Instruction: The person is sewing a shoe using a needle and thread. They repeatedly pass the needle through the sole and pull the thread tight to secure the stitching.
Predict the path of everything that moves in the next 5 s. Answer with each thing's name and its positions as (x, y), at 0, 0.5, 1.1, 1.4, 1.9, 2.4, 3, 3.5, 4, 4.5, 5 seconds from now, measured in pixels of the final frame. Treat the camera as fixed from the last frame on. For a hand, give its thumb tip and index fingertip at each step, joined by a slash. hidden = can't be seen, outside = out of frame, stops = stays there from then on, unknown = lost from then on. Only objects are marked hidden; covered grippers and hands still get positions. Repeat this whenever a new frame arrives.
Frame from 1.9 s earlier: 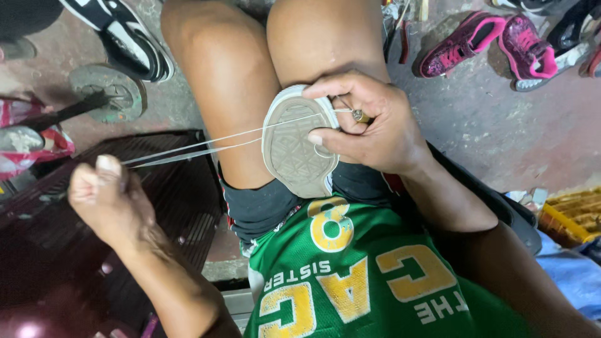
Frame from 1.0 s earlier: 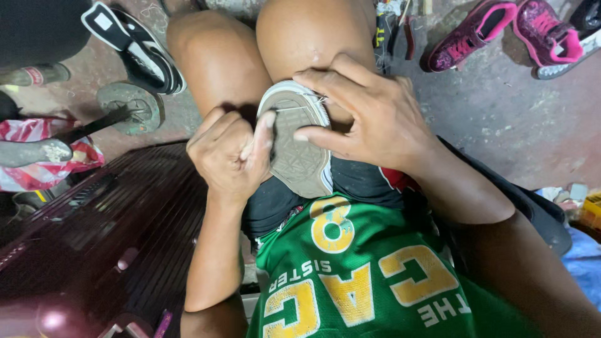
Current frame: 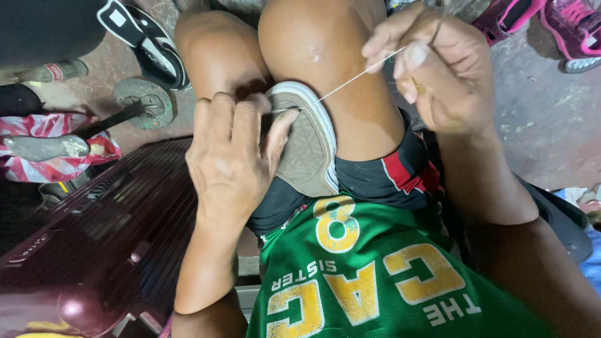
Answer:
white-rimmed shoe with gray sole: (302, 139) (297, 131) (306, 135) (314, 159) (320, 170) (318, 170) (329, 154) (290, 167) (289, 178) (300, 182) (322, 176)
wooden-handled sewing awl: (424, 66) (359, 47) (384, 78) (382, 107) (380, 135) (389, 134) (392, 132) (407, 157) (342, 186) (335, 189) (378, 166)
white sewing thread: (352, 80) (275, 112) (299, 105) (243, 116) (248, 128) (281, 165) (322, 147) (282, 164) (281, 177) (290, 180) (313, 172)
left hand: (291, 114)/(262, 108) (301, 112)/(241, 132) (307, 124)/(280, 84) (330, 148)/(304, 117) (337, 157)/(311, 138) (208, 177)/(209, 166) (361, 176)/(298, 122) (318, 188)/(275, 130) (318, 198)/(275, 144) (315, 190)/(292, 147) (339, 176)/(321, 138)
right hand: (414, 48)/(408, 66) (346, 64)/(354, 90) (343, 91)/(345, 75) (349, 133)/(333, 95) (346, 149)/(337, 132) (356, 147)/(342, 127) (364, 141)/(353, 118) (396, 160)/(391, 146) (350, 188)/(327, 175) (359, 194)/(337, 185) (380, 164)/(359, 156)

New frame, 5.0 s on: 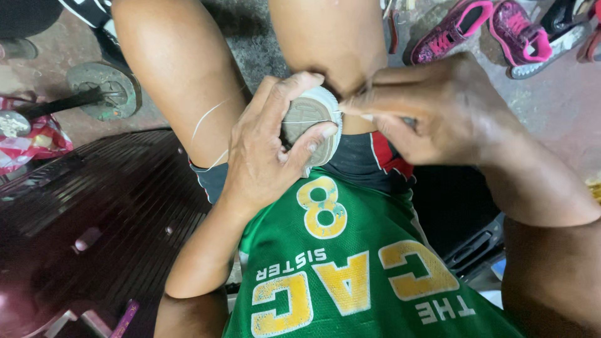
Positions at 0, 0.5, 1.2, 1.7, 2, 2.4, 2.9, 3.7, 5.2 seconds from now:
white-rimmed shoe with gray sole: (311, 127) (318, 128) (323, 131) (321, 127) (316, 124) (324, 117) (316, 118) (325, 114) (333, 91)
wooden-handled sewing awl: (371, 115) (397, 101) (391, 94) (382, 92) (402, 86) (399, 79) (403, 79) (395, 88) (388, 73)
white sewing thread: (300, 122) (307, 121) (314, 123) (313, 117) (278, 133) (284, 107) (277, 140) (320, 109) (338, 86)
left hand: (328, 127)/(311, 80) (338, 127)/(322, 78) (340, 130)/(328, 81) (341, 122)/(327, 70) (207, 130)/(209, 136) (235, 138)/(200, 95) (180, 152)/(207, 167) (294, 108)/(299, 98) (355, 96)/(327, 72)
right hand: (372, 113)/(351, 104) (369, 101)/(356, 99) (368, 105)/(363, 103) (355, 107)/(357, 98) (378, 99)/(372, 97) (391, 86)/(385, 82) (383, 93)/(380, 83) (368, 94)/(370, 89) (365, 88)/(409, 70)

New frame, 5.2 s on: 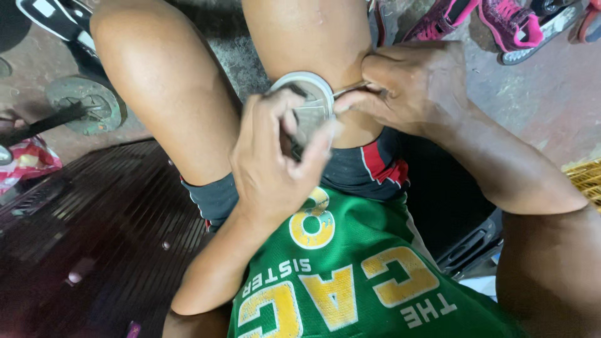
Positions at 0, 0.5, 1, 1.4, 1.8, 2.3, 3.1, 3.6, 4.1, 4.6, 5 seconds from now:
white-rimmed shoe with gray sole: (305, 111) (299, 124) (298, 123) (327, 141) (287, 135) (274, 139) (289, 140) (287, 133) (272, 133) (269, 131) (279, 128)
wooden-handled sewing awl: (362, 86) (408, 80) (414, 99) (374, 118) (370, 131) (387, 118) (424, 89) (358, 102) (335, 97) (329, 94) (348, 96)
white sewing thread: (310, 106) (350, 92) (375, 98) (337, 121) (342, 136) (366, 101) (356, 106) (258, 131) (261, 128) (190, 151) (243, 109)
left hand: (325, 119)/(294, 99) (331, 136)/(278, 104) (361, 120)/(362, 103) (319, 134)/(323, 95) (362, 149)/(366, 77) (362, 156)/(334, 74) (266, 151)/(222, 76) (189, 180)/(214, 189) (267, 140)/(212, 170) (44, 198)/(43, 243) (238, 135)/(191, 88)
right hand: (339, 102)/(382, 82) (393, 76)/(439, 82) (382, 98)/(427, 98) (347, 136)/(347, 120) (350, 136)/(353, 123) (577, 35)/(579, 32) (411, 99)/(386, 46) (311, 127)/(303, 68) (290, 125)/(276, 72) (287, 117)/(273, 68) (313, 133)/(313, 34)

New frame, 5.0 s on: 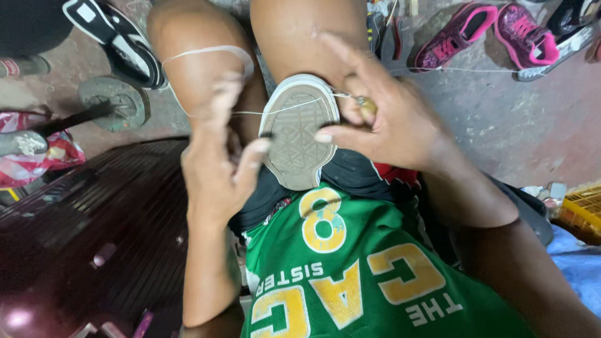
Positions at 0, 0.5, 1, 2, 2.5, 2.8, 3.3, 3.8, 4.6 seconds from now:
white-rimmed shoe with gray sole: (299, 131) (300, 130) (300, 129) (296, 117) (291, 107) (291, 112) (318, 124) (290, 149) (291, 168)
wooden-handled sewing awl: (364, 104) (366, 99) (367, 94) (358, 29) (344, 22) (377, 13) (426, 79) (408, 145) (371, 191)
white sewing thread: (268, 113) (288, 98) (279, 116) (271, 91) (240, 72) (288, 81) (325, 103) (355, 112) (353, 112)
left hand: (261, 136)/(224, 92) (263, 103)/(243, 145) (235, 117)/(215, 128) (304, 106)/(224, 115) (283, 94)/(224, 118) (285, 94)/(227, 107) (345, 156)/(287, 84) (308, 180)/(282, 105) (313, 199)/(287, 131)
right hand: (330, 137)/(335, 47) (305, 128)/(300, 68) (334, 138)/(327, 86) (340, 44)/(348, 67) (317, 27)/(338, 59) (350, 20)/(362, 47) (449, 46)/(421, 57) (386, 142)/(370, 127) (354, 182)/(327, 167)

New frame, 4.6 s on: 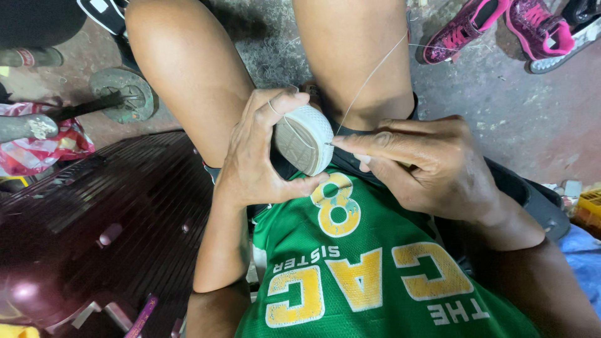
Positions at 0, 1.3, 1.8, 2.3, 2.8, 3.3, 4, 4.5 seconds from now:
white-rimmed shoe with gray sole: (303, 139) (347, 114) (346, 114) (344, 114) (334, 99) (354, 88) (346, 92) (332, 98)
wooden-handled sewing awl: (385, 158) (426, 97) (423, 94) (412, 94) (427, 73) (439, 75) (418, 78) (413, 80)
white sewing thread: (366, 80) (347, 97) (347, 99) (343, 99) (261, 101) (343, 79) (336, 93) (304, 110)
left hand: (324, 174)/(300, 97) (370, 123)/(347, 70) (370, 124)/(347, 71) (367, 123)/(344, 71) (129, 112)/(148, 117) (305, 93)/(306, 79) (313, 103)/(299, 94) (247, 124)/(255, 128)
right hand: (368, 151)/(341, 133) (402, 105)/(391, 101) (399, 105)/(390, 101) (386, 110)/(389, 102) (402, 82)/(408, 84) (416, 79)/(421, 79) (403, 84)/(408, 82) (397, 91)/(393, 85)

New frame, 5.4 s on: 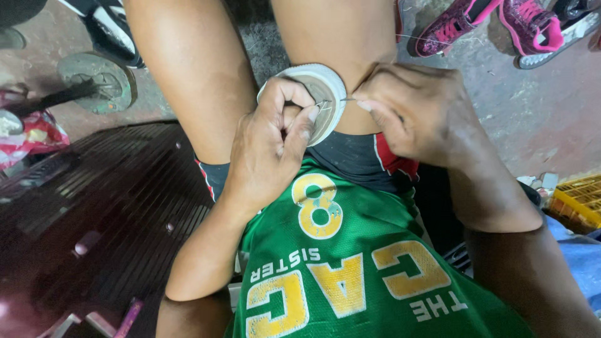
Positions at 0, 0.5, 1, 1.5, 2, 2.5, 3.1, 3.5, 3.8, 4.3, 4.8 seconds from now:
white-rimmed shoe with gray sole: (310, 103) (312, 97) (315, 98) (309, 93) (332, 100) (309, 97) (293, 108) (279, 114) (277, 114) (319, 130) (307, 109)
wooden-handled sewing awl: (355, 100) (355, 89) (413, 74) (421, 104) (392, 110) (378, 120) (398, 112) hidden hidden hidden (366, 117)
white sewing thread: (321, 105) (331, 98) (356, 90) (379, 104) (341, 112) (366, 122) (344, 131) (385, 84) (408, 116) (348, 135) (326, 104)
left hand: (311, 111)/(301, 105) (318, 104)/(309, 98) (341, 114)/(296, 74) (375, 120)/(371, 93) (341, 115)/(345, 86) (367, 136)/(380, 59) (357, 143)/(347, 74) (356, 152)/(336, 78) (355, 150)/(336, 68) (334, 149)/(327, 92) (298, 125)/(284, 114)
right hand: (363, 98)/(359, 92) (350, 104)/(388, 97) (393, 76)/(440, 76) (382, 104)/(434, 102) (353, 122)/(356, 96) (355, 134)/(364, 122) (361, 138)/(372, 102) (509, 44)/(516, 38) (571, 50)/(572, 26) (372, 119)/(365, 88) (320, 131)/(330, 83)

